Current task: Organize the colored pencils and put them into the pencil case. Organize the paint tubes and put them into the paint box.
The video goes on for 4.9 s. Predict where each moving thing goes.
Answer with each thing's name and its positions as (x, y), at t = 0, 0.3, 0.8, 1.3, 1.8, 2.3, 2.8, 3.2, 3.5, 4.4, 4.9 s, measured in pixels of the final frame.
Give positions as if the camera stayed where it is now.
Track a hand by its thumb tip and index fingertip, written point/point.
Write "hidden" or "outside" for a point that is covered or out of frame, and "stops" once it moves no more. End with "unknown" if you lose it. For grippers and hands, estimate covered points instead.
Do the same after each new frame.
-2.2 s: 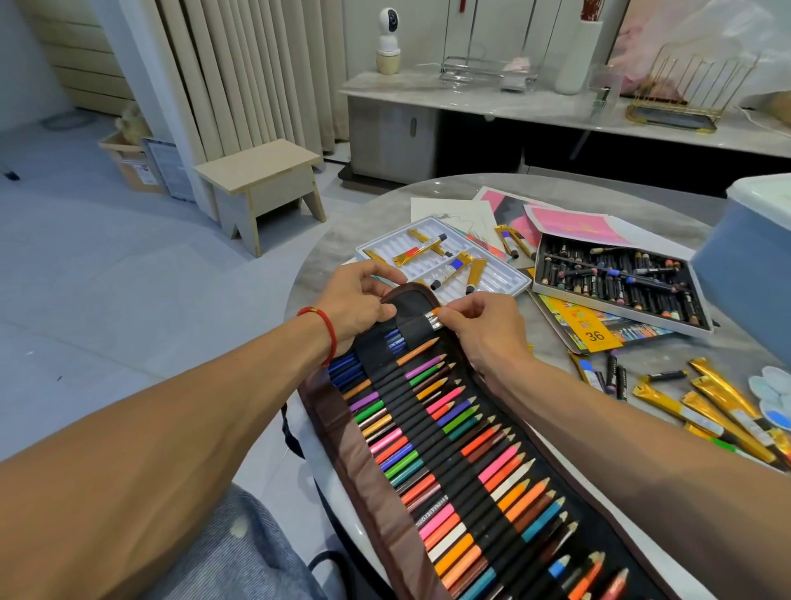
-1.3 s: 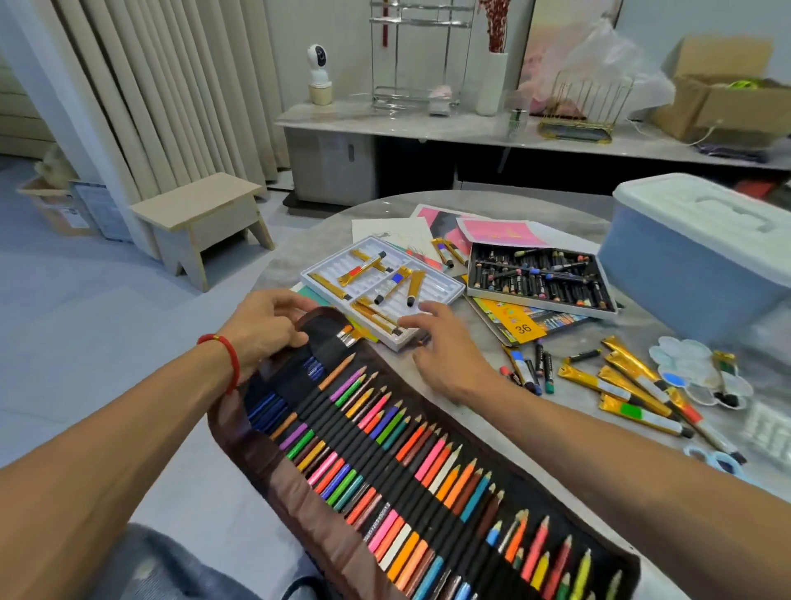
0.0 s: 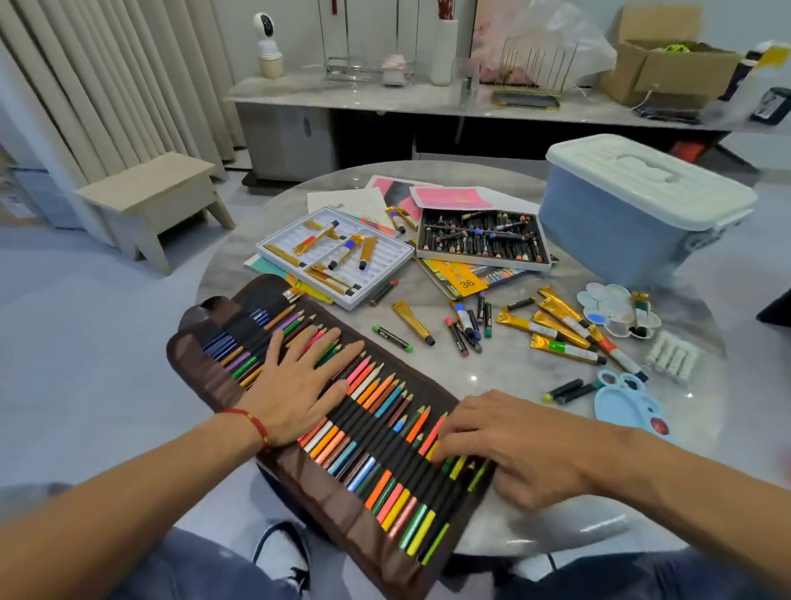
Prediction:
black and brown roll-up pencil case: (340, 427) (320, 426) (305, 389) (297, 404) (284, 407) (292, 412) (273, 398) (290, 388) (284, 378) (272, 272) (326, 241)
left hand: (347, 377)/(357, 339) (356, 374)/(366, 344) (402, 489)/(378, 416) (324, 485)/(334, 432) (274, 498)/(273, 438) (252, 492)/(265, 430) (250, 435)/(245, 389) (282, 434)/(275, 363) (270, 402)/(279, 344) (256, 272)/(296, 307) unknown
right hand: (489, 462)/(428, 447) (439, 439)/(433, 439) (363, 394)/(362, 395) (348, 472)/(345, 423) (324, 467)/(296, 417) (296, 430)/(305, 406) (291, 410)/(289, 369) (302, 402)/(299, 380) (307, 415)/(299, 347) (346, 265)/(327, 303) (383, 310)/(407, 315)

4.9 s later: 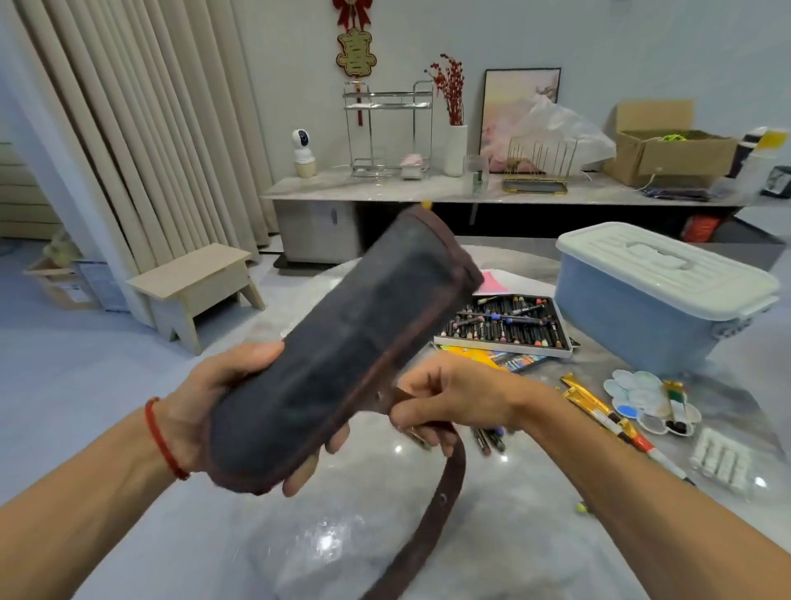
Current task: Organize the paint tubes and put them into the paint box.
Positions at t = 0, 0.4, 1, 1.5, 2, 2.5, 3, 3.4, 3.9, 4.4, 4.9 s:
black and brown roll-up pencil case: (344, 349) (343, 461) (326, 384) (345, 361) (347, 351) (353, 359) (346, 367) (341, 377) (361, 397) (267, 425) (269, 411)
right hand: (398, 415)/(422, 425) (439, 359)/(414, 345) (421, 357)/(428, 356) (411, 360)/(401, 333) (405, 347)/(400, 350) (392, 363)/(398, 377) (386, 375)/(389, 384) (376, 382)/(382, 387) (377, 360)/(349, 370) (294, 370)/(293, 385) (410, 336)/(420, 346)

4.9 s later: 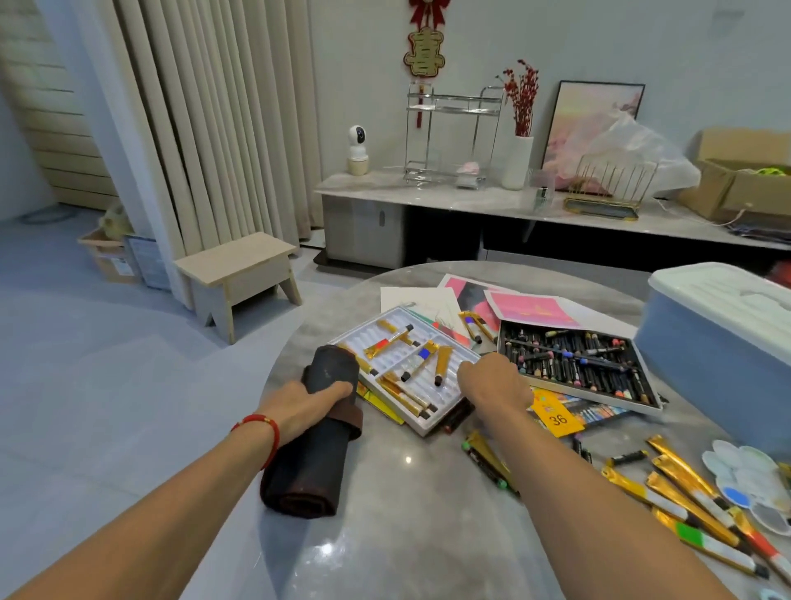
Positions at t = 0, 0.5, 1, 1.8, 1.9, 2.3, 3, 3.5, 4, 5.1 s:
black and brown roll-up pencil case: (315, 433) (316, 436) (312, 463) (317, 435) stops
white paint box tray: (405, 365) (420, 366) (493, 457) outside stops
gold paint tube with red label: (388, 340) (388, 340) (388, 340) (445, 575) (454, 595) outside outside outside outside outside
gold paint tube with dark blue label: (418, 361) (418, 361) (418, 361) (418, 361) (418, 361) outside outside outside outside outside
gold paint tube with pink label: (442, 365) (442, 365) (442, 365) (442, 365) (442, 365) outside outside outside outside outside
left hand: (354, 381)/(319, 402) (353, 378)/(318, 383) (382, 376)/(369, 356) outside/(441, 573) outside/(445, 595) outside outside outside outside outside
right hand: (474, 367)/(482, 378) (487, 361)/(487, 369) (603, 444)/(607, 476) (544, 579)/(547, 541) (526, 595)/(525, 539) (520, 599)/(522, 529) (542, 595)/(521, 530) (535, 592)/(515, 532) (553, 564)/(533, 529) (513, 558)/(511, 561)

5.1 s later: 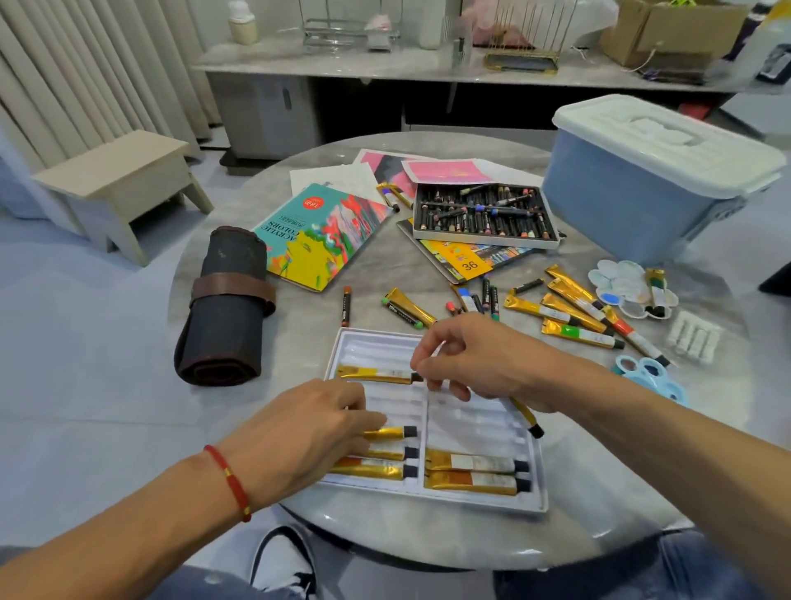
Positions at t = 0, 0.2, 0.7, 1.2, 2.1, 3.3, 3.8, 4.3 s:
gold paint tube with pink label: (524, 414) (516, 412) (497, 405) (477, 397) (374, 392) (387, 422) (374, 418) (374, 418)
gold paint tube with blue label: (412, 307) (412, 307) (412, 307) (412, 307) (412, 307) (412, 307) (430, 321) (442, 286)
gold paint tube with light blue label: (466, 299) (466, 299) (466, 299) (466, 299) (466, 299) (466, 299) (476, 295) (494, 267)
left hand: (375, 437)/(380, 432) (380, 436)/(383, 435) (377, 428)/(394, 418) (395, 390)/(405, 385) (338, 381)/(318, 333) (375, 417)/(383, 418) (420, 307)/(440, 292) (436, 283)/(447, 291)
right hand: (418, 366)/(417, 370) (416, 423)/(415, 423) (402, 425)/(417, 424) (420, 299)/(423, 327) (398, 391)/(404, 385) (413, 408)/(415, 407) (479, 303)/(484, 284) (460, 289)/(464, 275)

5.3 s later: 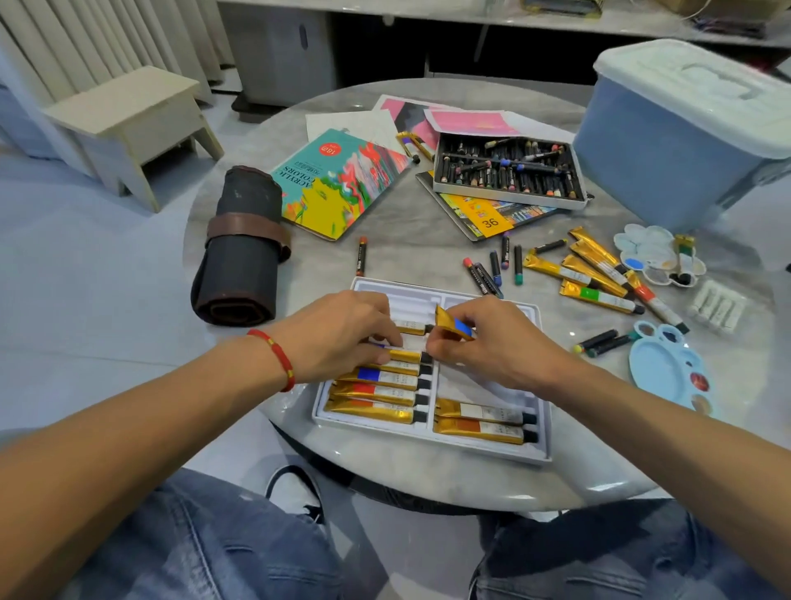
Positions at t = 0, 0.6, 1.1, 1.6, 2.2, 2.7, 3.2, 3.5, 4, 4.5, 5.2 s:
gold paint tube with light blue label: (455, 324) (435, 318) (402, 336) (401, 335) stops
gold paint tube with green label: (601, 297) (601, 297) (601, 297) (601, 297) (594, 293) (469, 288) (406, 309) (409, 314) (402, 310) stops
gold paint tube with lemon label: (559, 270) (559, 270) (559, 270) (559, 270) (559, 270) (559, 270) (559, 270) (559, 270) (546, 265) (418, 288) (402, 301)
left hand: (396, 347)/(407, 337) (400, 321)/(405, 299) (382, 328)/(389, 322) (385, 340)/(385, 333) (433, 278)/(445, 285) (453, 292)/(459, 271) (390, 307)/(392, 299) (385, 309)/(392, 315) (376, 278)/(389, 278) (391, 285)/(402, 264) (378, 290)/(378, 293)
right hand: (428, 342)/(435, 351) (430, 333)/(437, 336) (429, 333)/(427, 332) (420, 335)/(425, 346) (606, 307)/(593, 291) (487, 293)/(471, 283) (443, 308)/(439, 309) (438, 311)/(435, 319) (577, 275)/(570, 269) (436, 292)/(434, 285) (433, 296)/(421, 298)

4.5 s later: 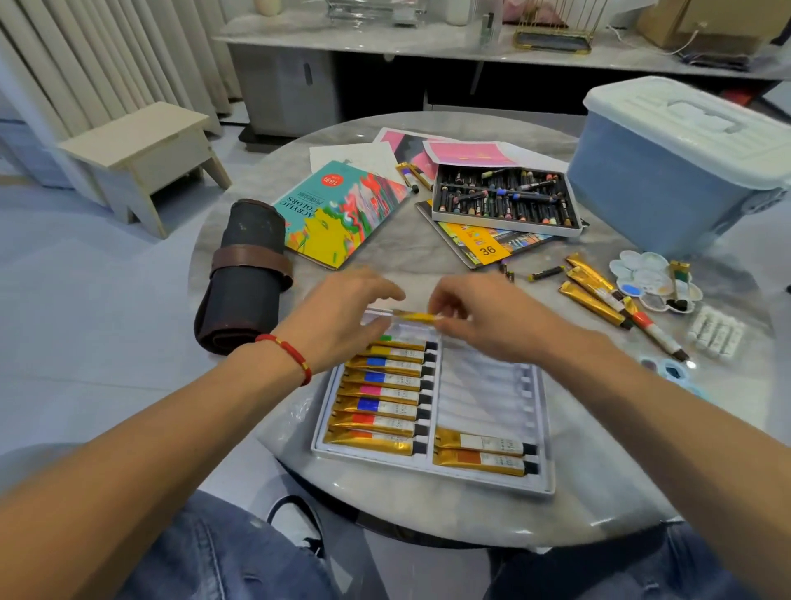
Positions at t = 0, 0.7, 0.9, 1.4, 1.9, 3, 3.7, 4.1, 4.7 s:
gold paint tube with lemon label: (418, 317) (402, 329) (405, 331) hidden hidden hidden (400, 330) stops
pair of gold paint tubes: (596, 298) (596, 298) (596, 298) (596, 298) (618, 312) (452, 346) (470, 412) (470, 386) (480, 378)
gold paint tube with orange-red label: (655, 330) (655, 330) (655, 330) (678, 305) (691, 277) (551, 414) (545, 398) (540, 398) (526, 388)
gold paint tube with dark green label: (681, 285) (681, 285) (681, 285) (681, 285) (694, 268) (488, 421) (495, 432) stops
left hand: (391, 314)/(401, 293) (378, 319)/(379, 321) (379, 321)/(368, 333) (532, 314)/(542, 298) (590, 293)/(609, 284) (470, 364)/(468, 362) (476, 428)/(464, 413) (484, 409)/(476, 392) (492, 396)/(490, 380)
right hand: (435, 320)/(433, 313) (432, 324)/(421, 326) (435, 326)/(426, 329) (612, 290)/(620, 277) (684, 299)/(691, 287) (521, 430)/(523, 415) (517, 422)/(533, 425) (516, 422)/(537, 412) (525, 400)/(525, 384)

